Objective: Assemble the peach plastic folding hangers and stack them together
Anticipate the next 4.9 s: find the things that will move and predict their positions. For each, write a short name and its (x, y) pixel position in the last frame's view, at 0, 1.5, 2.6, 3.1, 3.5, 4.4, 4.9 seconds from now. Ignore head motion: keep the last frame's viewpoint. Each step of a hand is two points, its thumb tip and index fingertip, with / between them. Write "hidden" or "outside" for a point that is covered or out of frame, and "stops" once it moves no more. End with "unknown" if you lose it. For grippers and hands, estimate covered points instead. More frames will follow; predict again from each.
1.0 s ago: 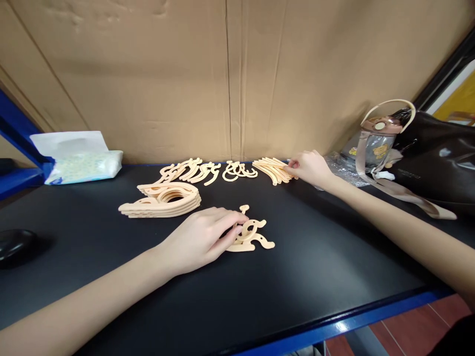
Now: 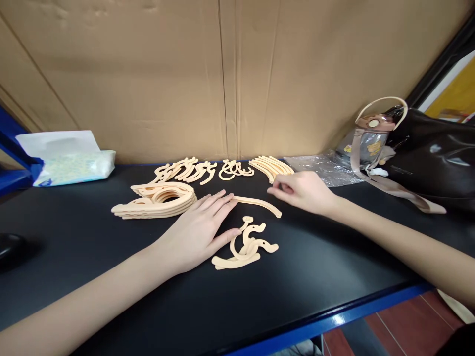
peach curved hanger arm: (258, 202) (258, 202) (258, 202) (258, 202) (258, 202) (253, 218) (254, 206)
peach curved hanger arm: hidden (289, 166) (272, 183) (270, 200) (275, 205) (254, 212) (254, 200)
left hand: (240, 231)/(237, 201) (241, 228)/(238, 206) (241, 227)/(238, 204) (234, 218)/(235, 208) (235, 219)/(235, 212) (238, 226)/(238, 222) (235, 221)/(239, 210)
right hand: (272, 190)/(280, 192) (300, 153)/(302, 150) (273, 183)/(266, 183) (258, 194)/(255, 193) (279, 207)/(283, 212) (263, 220)/(249, 208) (270, 207)/(268, 204)

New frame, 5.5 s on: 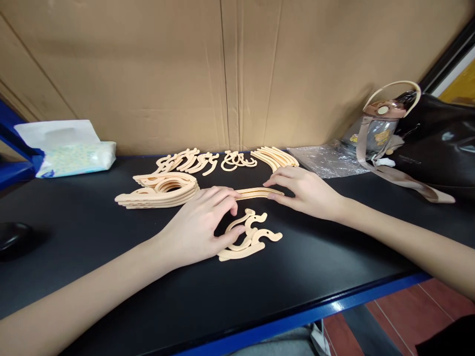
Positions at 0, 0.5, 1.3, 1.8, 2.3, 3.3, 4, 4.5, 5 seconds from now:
peach hanger hook: (232, 225) (231, 223) (230, 220) (241, 218) (261, 176) (259, 176) (262, 168) (258, 177) (253, 183)
peach curved hanger arm: (254, 196) (252, 196) (249, 195) (249, 195) (251, 195) (245, 224) (228, 237) (230, 225) (231, 224)
left hand: (242, 224)/(233, 220) (230, 223)/(221, 227) (221, 218)/(218, 225) (232, 219)/(228, 223) (232, 210)/(233, 202) (242, 227)/(241, 217) (246, 236)/(240, 232) (245, 223)/(244, 223) (248, 225)/(245, 224)
right hand: (269, 194)/(264, 188) (271, 194)/(266, 193) (265, 204)/(263, 201) (252, 227)/(254, 223) (278, 186)/(278, 190) (274, 182)/(272, 182) (268, 196)/(267, 190) (259, 213)/(249, 197) (259, 212)/(253, 205)

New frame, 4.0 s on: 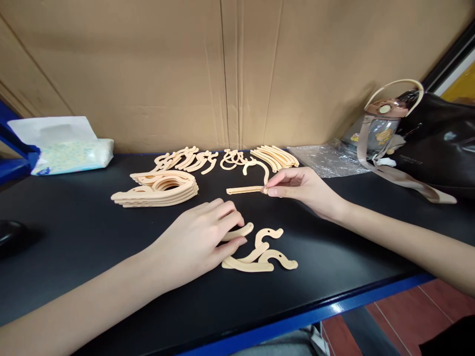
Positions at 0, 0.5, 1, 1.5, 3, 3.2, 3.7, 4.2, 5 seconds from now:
peach hanger hook: (261, 166) (257, 175) (253, 182) (254, 185) (256, 191) (256, 188) (256, 184) (249, 180) (236, 181)
peach curved hanger arm: (226, 236) (228, 225) (230, 223) (229, 222) (227, 219) (225, 219) (217, 225) (212, 224) (207, 230)
left hand: (245, 235)/(239, 232) (244, 223)/(243, 222) (247, 225)/(244, 223) (246, 222)/(240, 226) (248, 223)/(241, 227) (247, 223)/(241, 228) (243, 218)/(246, 210) (242, 213)/(242, 204) (235, 212)/(236, 201)
right hand: (267, 195)/(267, 189) (259, 212)/(248, 196) (259, 212)/(252, 204) (258, 213)/(253, 206) (257, 220)/(253, 213) (256, 221)/(249, 210) (256, 224)/(248, 216) (273, 186)/(275, 185) (283, 181)/(283, 185)

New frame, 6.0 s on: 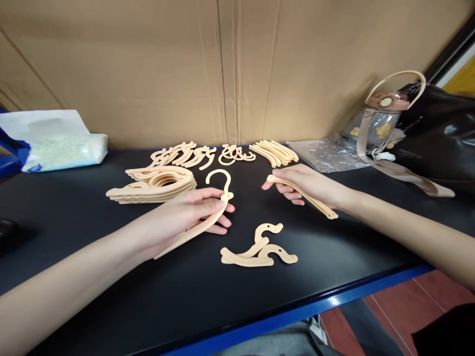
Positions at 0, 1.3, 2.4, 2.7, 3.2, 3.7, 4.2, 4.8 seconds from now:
peach hanger hook: (226, 177) (238, 187) (237, 188) (240, 187) (242, 188) (236, 182) (255, 160) (266, 167)
peach curved hanger arm: (196, 231) (206, 236) (198, 246) (202, 244) (205, 239) (206, 240) (234, 207) (247, 200)
peach curved hanger arm: (303, 193) (268, 211) (269, 208) (270, 207) (270, 208) (269, 208) (282, 191) (292, 189)
left hand: (230, 202)/(234, 202) (242, 202)/(243, 217) (244, 211)/(251, 210) (244, 212)/(252, 212) (244, 211)/(254, 211) (245, 212)/(251, 207) (242, 206)/(248, 202) (232, 209)/(241, 200)
right hand: (269, 171)/(264, 189) (254, 224)/(250, 219) (254, 221)/(253, 222) (255, 220)/(254, 221) (254, 222)/(251, 222) (255, 221)/(250, 218) (264, 190)/(276, 194) (277, 186)/(285, 190)

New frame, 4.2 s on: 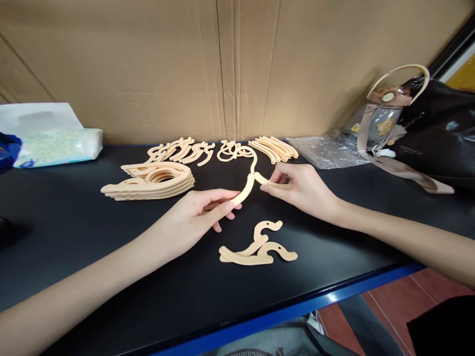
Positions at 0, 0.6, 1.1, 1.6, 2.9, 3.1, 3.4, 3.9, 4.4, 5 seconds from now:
peach hanger hook: (254, 155) (265, 163) stops
peach curved hanger arm: (232, 204) (246, 197) (249, 196) (249, 197) (250, 196) (250, 196) (250, 196) (250, 196) (245, 199) (246, 202)
peach curved hanger arm: (282, 188) (292, 186) (294, 186) (296, 187) (299, 185) (299, 185) (299, 185) (299, 185) (306, 187) (303, 184)
peach notched hanger end piece: (258, 239) (258, 239) (258, 239) (258, 239) (238, 214) (238, 213) (238, 212) (236, 211) (217, 216) (210, 207)
left hand: (241, 203)/(247, 199) (231, 206)/(240, 197) (231, 205)/(239, 197) (231, 207)/(238, 196) (239, 215)/(241, 221) (237, 215)/(240, 222) (236, 214)/(240, 221) (234, 211)/(236, 219) (221, 215)/(212, 226) (234, 217)/(204, 220)
right hand: (263, 187)/(276, 190) (277, 183)/(285, 187) (279, 182)/(277, 185) (280, 182)/(276, 182) (268, 212)/(267, 215) (266, 211)/(264, 214) (266, 210)/(262, 212) (264, 209)/(260, 212) (243, 207)/(240, 209) (246, 203)/(246, 203)

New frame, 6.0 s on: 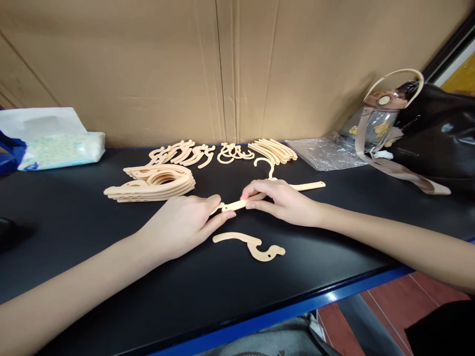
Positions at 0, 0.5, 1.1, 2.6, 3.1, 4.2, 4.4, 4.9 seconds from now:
peach hanger hook: (269, 163) (268, 172) (268, 163) (271, 177) (262, 174) (252, 188) (250, 190) (247, 195)
peach curved hanger arm: (249, 201) (248, 202) (250, 201) (255, 210) (247, 201) (236, 186) (237, 185) (229, 186)
peach curved hanger arm: (301, 187) (300, 186) (294, 182) (293, 188) (285, 195) (256, 216) (255, 216) (247, 216)
peach notched hanger end piece: (212, 209) (212, 205) (215, 205) (222, 196) hidden (246, 179) (247, 179) (243, 182)
left hand: (232, 213)/(207, 223) (229, 213)/(207, 222) (229, 213)/(208, 220) (235, 213)/(224, 199) (217, 206)/(237, 204) (231, 210)/(241, 204) (230, 212)/(237, 210) (237, 219)/(238, 213)
right hand: (246, 205)/(246, 206) (245, 206)/(244, 206) (244, 207)/(244, 207) (279, 198)/(281, 191) (274, 196)/(272, 191) (257, 225)/(242, 211) (256, 222)/(243, 212) (260, 257)/(267, 246)

